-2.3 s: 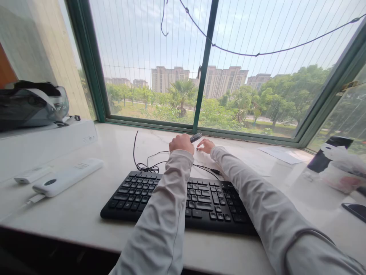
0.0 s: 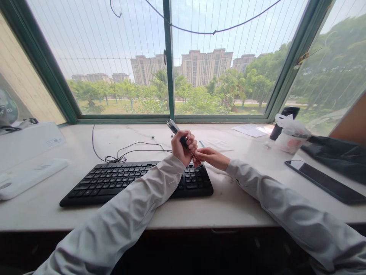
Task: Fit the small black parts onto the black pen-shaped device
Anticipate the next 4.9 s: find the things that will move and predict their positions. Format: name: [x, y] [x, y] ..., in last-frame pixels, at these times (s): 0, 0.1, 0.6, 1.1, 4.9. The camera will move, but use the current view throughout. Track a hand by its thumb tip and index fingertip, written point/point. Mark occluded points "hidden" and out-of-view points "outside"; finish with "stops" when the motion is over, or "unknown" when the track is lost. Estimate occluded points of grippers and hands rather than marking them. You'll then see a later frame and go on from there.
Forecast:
black pen-shaped tool: [178, 134] [179, 133] [193, 139] [208, 144] [218, 150]
left hand: [188, 131]/[187, 139] [189, 131]/[187, 138] [207, 136]/[199, 148] [222, 149]/[211, 158] [217, 157]/[218, 154]
right hand: [194, 153]/[194, 164] [195, 153]/[194, 164] [207, 161]/[206, 163] [207, 161]/[207, 164] [205, 174]/[203, 168]

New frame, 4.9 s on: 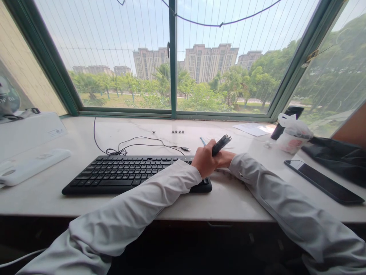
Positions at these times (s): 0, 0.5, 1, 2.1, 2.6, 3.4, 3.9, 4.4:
black pen-shaped tool: [218, 147] [229, 162] [206, 138] [198, 137] [193, 141] [204, 143] [205, 144] [205, 137]
left hand: [218, 154]/[218, 151] [227, 167]/[227, 163] [214, 138]/[211, 145] [210, 136]/[203, 144] [204, 138]/[199, 147] [214, 150]/[212, 150] [213, 155]/[209, 148] [209, 141]/[204, 142]

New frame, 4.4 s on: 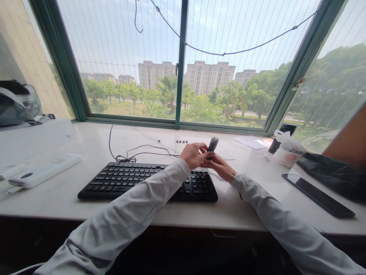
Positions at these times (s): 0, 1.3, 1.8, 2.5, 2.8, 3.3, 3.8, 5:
black pen-shaped tool: [211, 149] [212, 155] [211, 156] [215, 156] [226, 153] [240, 147] [213, 138] [210, 147]
left hand: [215, 153]/[210, 153] [195, 168]/[192, 166] [202, 174]/[205, 170] [205, 176]/[206, 173] [208, 177]/[208, 173] [212, 178]/[208, 175] [206, 176]/[206, 175] [195, 158]/[195, 158]
right hand: [204, 160]/[198, 152] [202, 154]/[206, 161] [201, 156]/[205, 162] [204, 154]/[209, 163] [217, 148]/[219, 158] [228, 141]/[231, 153] [204, 143]/[207, 149] [202, 158]/[196, 156]

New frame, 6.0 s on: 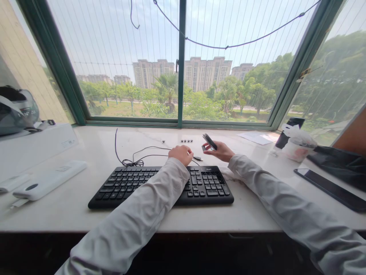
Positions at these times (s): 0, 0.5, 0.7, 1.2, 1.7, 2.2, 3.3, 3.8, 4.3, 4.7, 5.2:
black pen-shaped tool: [211, 143] [195, 137] [195, 137] [195, 137] [194, 138] [194, 138] [234, 140] [229, 146] [210, 153] [206, 152] [211, 154]
small black keycap: [205, 148] [193, 143] stops
left hand: [193, 154]/[191, 154] [191, 155]/[188, 156] [192, 155]/[188, 156] [192, 155]/[188, 156] [193, 155]/[189, 156] [193, 155]/[189, 156] [216, 205]/[219, 169] [214, 197]/[210, 166] [219, 150]/[215, 149] [209, 139]/[210, 144] [222, 147]/[216, 154]
right hand: [204, 153]/[203, 146] [193, 146]/[194, 143] [193, 146]/[194, 143] [193, 145]/[194, 142] [192, 146]/[194, 142] [192, 145]/[193, 142] [229, 138]/[230, 146] [225, 144]/[225, 153] [212, 169]/[209, 169] [219, 175]/[207, 174] [226, 152]/[224, 157]

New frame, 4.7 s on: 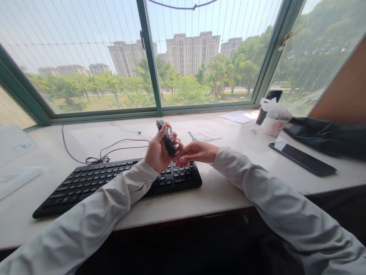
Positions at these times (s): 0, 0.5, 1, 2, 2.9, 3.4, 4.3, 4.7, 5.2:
black pen-shaped tool: [166, 138] [176, 139] [174, 142] [196, 138] [202, 136] [194, 137] [192, 140] [200, 136] [215, 143]
left hand: [167, 123]/[171, 128] [187, 130]/[183, 140] [185, 132]/[180, 142] [211, 129]/[201, 139] [216, 133]/[204, 143] [206, 130]/[199, 138] [205, 132]/[198, 140] [215, 133]/[204, 142] [228, 147]/[213, 152]
right hand: [182, 162]/[174, 162] [200, 136]/[200, 141] [199, 139]/[198, 141] stops

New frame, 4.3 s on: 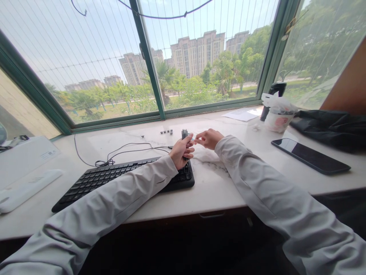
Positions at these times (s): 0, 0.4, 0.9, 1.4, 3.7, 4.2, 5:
black pen-shaped tool: [185, 141] [190, 137] [203, 143] [194, 140] hidden [185, 145] [171, 139]
left hand: [196, 132]/[191, 140] [203, 133]/[195, 143] [214, 146]/[203, 151] [207, 141]/[199, 147] unknown

